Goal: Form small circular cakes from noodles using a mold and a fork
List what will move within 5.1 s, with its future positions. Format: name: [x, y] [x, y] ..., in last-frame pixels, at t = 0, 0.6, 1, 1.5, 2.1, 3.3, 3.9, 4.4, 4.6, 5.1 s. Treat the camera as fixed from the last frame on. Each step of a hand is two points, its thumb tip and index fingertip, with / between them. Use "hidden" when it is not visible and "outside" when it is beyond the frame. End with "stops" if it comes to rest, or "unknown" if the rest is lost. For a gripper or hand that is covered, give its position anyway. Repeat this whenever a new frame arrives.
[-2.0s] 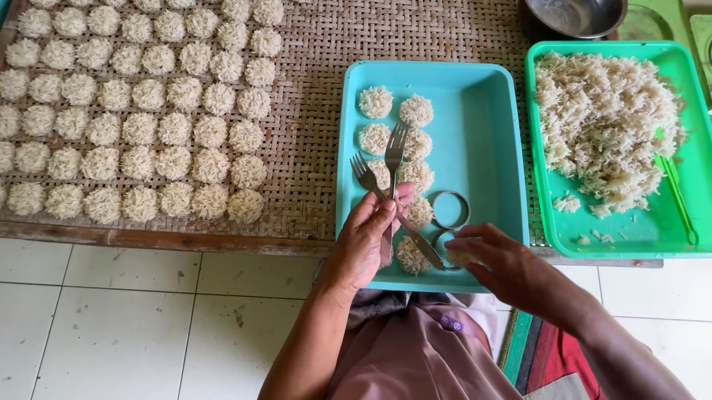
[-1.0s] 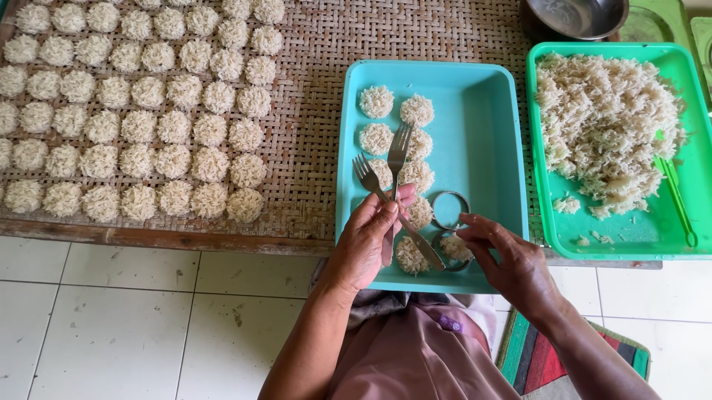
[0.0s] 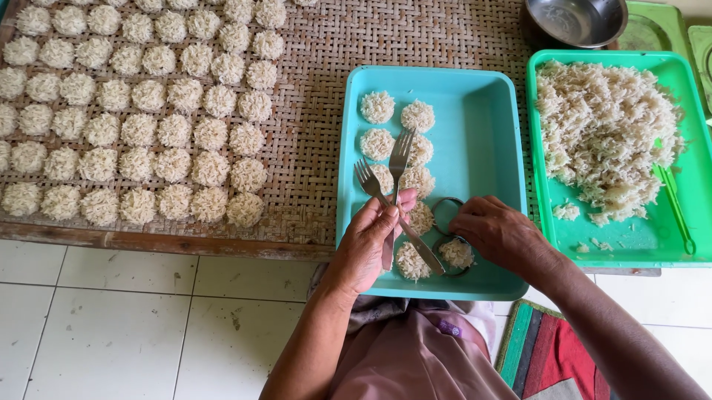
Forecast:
metal fork: [397, 217] [402, 219] [403, 222] [406, 220] [411, 221] [409, 221] [406, 221] [397, 220] stops
metal fork: [395, 194] [400, 195] [401, 200] [406, 200] [411, 200] [410, 200] [407, 200] [395, 198] stops
clump of noodles: hidden hidden hidden [619, 163] [639, 160] [659, 165] outside [477, 204] [456, 210] [446, 216]
left hand: [395, 207]/[407, 195] [399, 211]/[415, 199] [401, 216]/[416, 203] [405, 216]/[420, 204] [410, 215]/[424, 203] [409, 217]/[424, 205] [406, 216]/[420, 205] [397, 211]/[410, 198] stops
right hand: [455, 230]/[452, 228] [505, 245]/[493, 238] [652, 145]/[663, 122] [604, 161]/[631, 149] [637, 164]/[659, 144] [680, 172]/[690, 153] outside [503, 215]/[473, 185] [473, 213]/[449, 204] [460, 206]/[467, 201]

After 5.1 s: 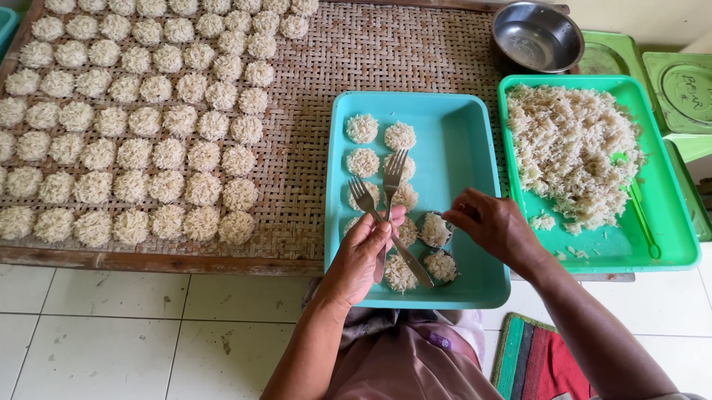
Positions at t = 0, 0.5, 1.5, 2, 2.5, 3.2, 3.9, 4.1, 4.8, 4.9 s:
metal fork: [388, 231] [390, 233] [392, 234] [401, 220] [469, 226] [537, 262] [505, 242] [498, 237] [492, 239] [502, 240]
metal fork: [388, 211] [390, 211] [392, 213] [404, 205] [462, 219] [402, 245] [410, 238] stops
left hand: [389, 221]/[401, 207] [390, 222]/[403, 208] [392, 226]/[405, 212] [406, 219]/[409, 223] [455, 238]/[455, 230] [397, 254]/[403, 240] [405, 245]/[412, 231] stops
right hand: [447, 219]/[453, 214] [449, 221]/[451, 234] [449, 226]/[440, 227] [457, 236]/[451, 219] [510, 256]/[501, 246] [594, 268]/[594, 263] [516, 254]/[527, 245] [510, 257]/[517, 248] [509, 261]/[508, 251] [520, 260]/[522, 250]

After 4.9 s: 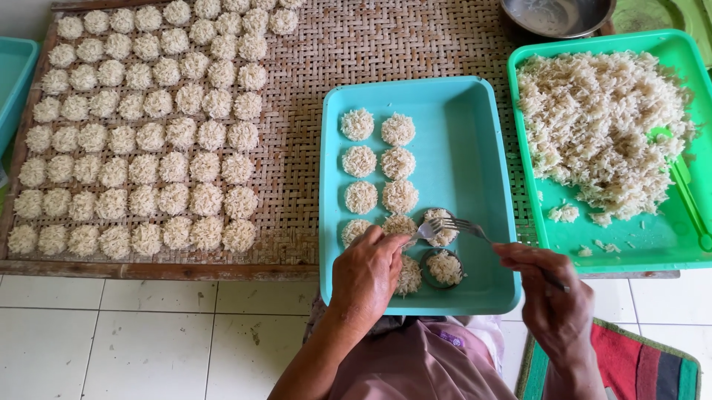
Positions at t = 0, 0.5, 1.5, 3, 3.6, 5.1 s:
metal fork: [497, 247] [494, 241] [485, 236] [483, 239] [484, 244] [494, 240]
metal fork: [400, 247] [398, 247] [396, 250] [387, 250] [369, 255] [401, 256]
left hand: [396, 256]/[402, 239] [395, 255]/[399, 238] [389, 257]/[393, 241] [385, 258]/[389, 243] [367, 262]/[370, 249] [397, 263]/[403, 246]
right hand: [519, 268]/[519, 258] [516, 255]/[516, 249] [507, 254]/[504, 248] [507, 252]/[501, 244] [505, 261]/[504, 256] [518, 247]/[514, 242]

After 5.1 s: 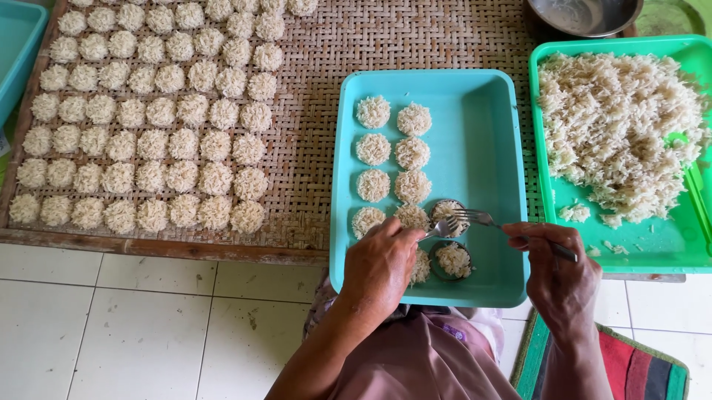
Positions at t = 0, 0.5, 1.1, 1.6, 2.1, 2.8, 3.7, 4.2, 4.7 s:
metal fork: [510, 230] [500, 228] [505, 231] [521, 240] [519, 243] [503, 250] [526, 269] [522, 273] [506, 272]
metal fork: [414, 241] [416, 235] [407, 232] [417, 244] [423, 248] [402, 239] [390, 262] [402, 267] [413, 267]
left hand: [409, 249]/[416, 232] [410, 241]/[418, 224] [403, 239]/[408, 224] [409, 250]/[417, 235] [415, 255]/[422, 239] [396, 248]/[404, 233] [383, 269]/[390, 257] [396, 271]/[403, 258] [401, 271]/[409, 259]
right hand: [534, 238]/[530, 233] [521, 245]/[520, 235] [530, 243]/[526, 239] [545, 250]/[545, 244] [538, 257]/[537, 250] [526, 270]/[526, 256] [562, 286]/[557, 274] [545, 296]/[538, 279] [524, 283]/[520, 268]

